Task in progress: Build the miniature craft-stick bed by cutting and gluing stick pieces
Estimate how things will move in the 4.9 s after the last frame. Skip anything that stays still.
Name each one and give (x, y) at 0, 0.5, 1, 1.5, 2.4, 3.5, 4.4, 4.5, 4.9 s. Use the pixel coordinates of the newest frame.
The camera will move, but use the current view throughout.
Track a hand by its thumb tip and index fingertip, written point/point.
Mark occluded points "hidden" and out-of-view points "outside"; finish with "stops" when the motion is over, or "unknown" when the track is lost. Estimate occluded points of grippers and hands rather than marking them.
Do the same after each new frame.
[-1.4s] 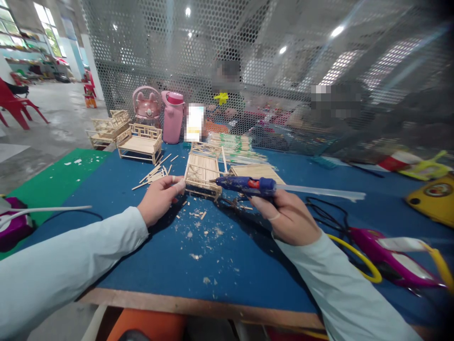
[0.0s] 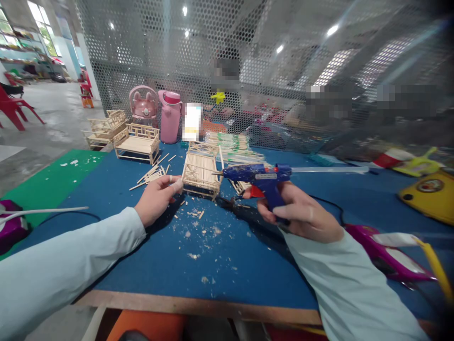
blue hot glue gun: (261, 177) (271, 174) (259, 183) (260, 182) (260, 183) (271, 169) (263, 170) stops
left hand: (185, 182)/(186, 182) (185, 183)/(187, 183) (186, 183)/(186, 182) (184, 183)/(187, 182) (183, 184)/(185, 185) (203, 180)/(201, 180) (205, 182)/(202, 184) (205, 182)/(202, 183) (205, 182)/(202, 177)
right hand: (274, 201)/(256, 187) (280, 194)/(264, 182) (266, 192)/(255, 191) (266, 192)/(257, 192) (265, 194)/(257, 193) (265, 176)/(270, 166) (255, 172)/(253, 160) (251, 172)/(248, 162) (246, 175)/(240, 165)

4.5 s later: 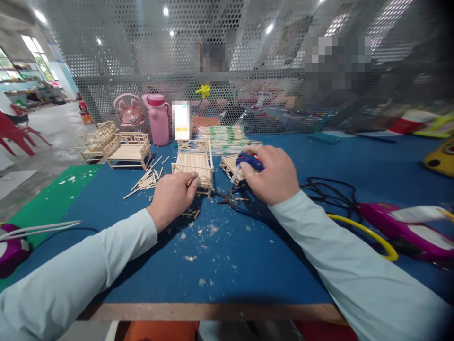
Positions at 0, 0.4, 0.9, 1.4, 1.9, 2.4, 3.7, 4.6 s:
blue hot glue gun: (249, 161) (246, 158) (243, 171) (243, 171) (243, 171) (243, 171) (243, 171) (250, 162)
left hand: (197, 179)/(196, 181) (198, 180)/(196, 175) (175, 180)/(169, 180) (179, 183)/(174, 176) (180, 184)/(173, 170) (181, 188)/(175, 170) (168, 176)/(163, 166) (167, 174)/(165, 168)
right hand: (244, 162)/(239, 152) (238, 166)/(232, 158) (232, 173)/(226, 166) (208, 182)/(206, 176) (206, 181)/(204, 176) (203, 178)/(203, 176) (261, 150)/(262, 154) (266, 149)/(268, 165)

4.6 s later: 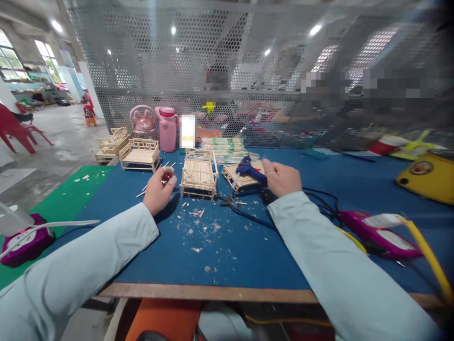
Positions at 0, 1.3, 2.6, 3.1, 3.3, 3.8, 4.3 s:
blue hot glue gun: (250, 170) (251, 171) (262, 188) (255, 187) stops
left hand: (176, 178)/(174, 172) (181, 183)/(180, 177) (187, 190)/(188, 188) stops
right hand: (264, 161)/(265, 175) (258, 178)/(262, 161) (266, 197)/(259, 203) (259, 197)/(256, 204) (258, 197)/(253, 202) (256, 196)/(247, 196) (256, 195)/(248, 199)

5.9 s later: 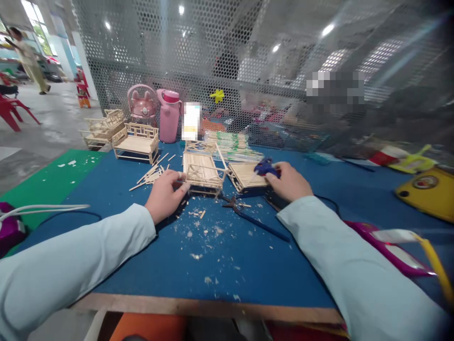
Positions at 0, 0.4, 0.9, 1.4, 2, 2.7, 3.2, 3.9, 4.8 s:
short wooden stick piece: (203, 214) (203, 214) (202, 213) (213, 204) (210, 199) (221, 189) (220, 191) (223, 178) (211, 208)
left hand: (186, 184)/(188, 182) (187, 186)/(189, 182) (187, 184)/(187, 181) (199, 198)/(200, 189) (206, 199)/(202, 200) (219, 185)/(220, 194) (218, 189)/(219, 197) (215, 196)/(213, 204) (170, 163)/(170, 168)
right hand: (269, 174)/(273, 167) (226, 209)/(219, 211) (207, 213)/(207, 218) (218, 203)/(218, 209) (222, 198)/(223, 197) (221, 189)/(219, 188) (224, 192)/(221, 187) (226, 179)/(227, 181) (215, 210)/(212, 211)

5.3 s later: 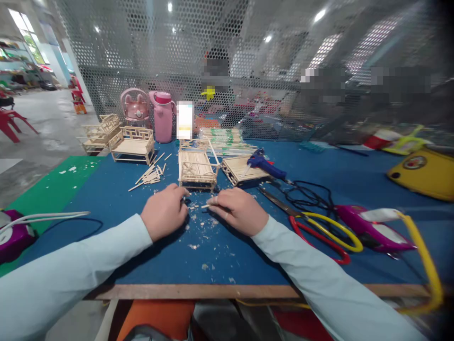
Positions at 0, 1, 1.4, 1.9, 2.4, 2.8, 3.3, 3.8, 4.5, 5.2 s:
short wooden stick piece: (205, 207) (209, 194) (217, 168) (216, 170) stops
left hand: (182, 202)/(187, 197) (211, 193)/(208, 202) (207, 195)/(208, 204) (212, 203)/(203, 217) (212, 205)/(200, 218) (213, 205)/(203, 219) (212, 207)/(206, 220) (212, 206)/(205, 221) (213, 208)/(212, 218) (210, 177)/(209, 163)
right hand: (210, 207)/(208, 206) (215, 196)/(212, 198) (223, 173)/(222, 177) (220, 174)/(221, 178) (219, 176)/(217, 177) (227, 176)/(222, 172) (215, 178)/(219, 172) (213, 176)/(214, 173) (227, 179)/(224, 167) (217, 175)/(220, 166)

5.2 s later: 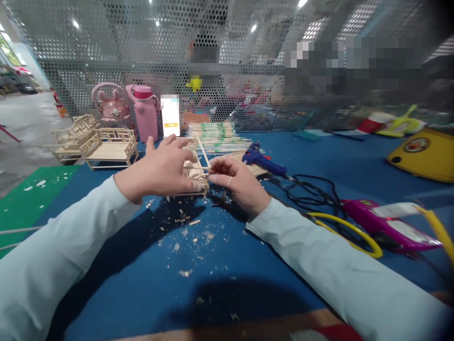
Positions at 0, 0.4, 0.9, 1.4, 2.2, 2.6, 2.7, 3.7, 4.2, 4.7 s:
blue hot glue gun: (262, 160) (262, 160) (262, 160) (262, 160) (262, 160) (256, 155) (255, 155) (260, 168) (265, 180) (257, 181)
left hand: (198, 181)/(197, 164) (202, 178)/(193, 177) (203, 176)/(193, 176) unknown
right hand: (207, 178)/(211, 167) (203, 177)/(204, 175) (201, 177)/(203, 177) (211, 180)/(207, 168) (270, 139)/(256, 139) (258, 166)/(257, 156) (257, 166)/(259, 155) unknown

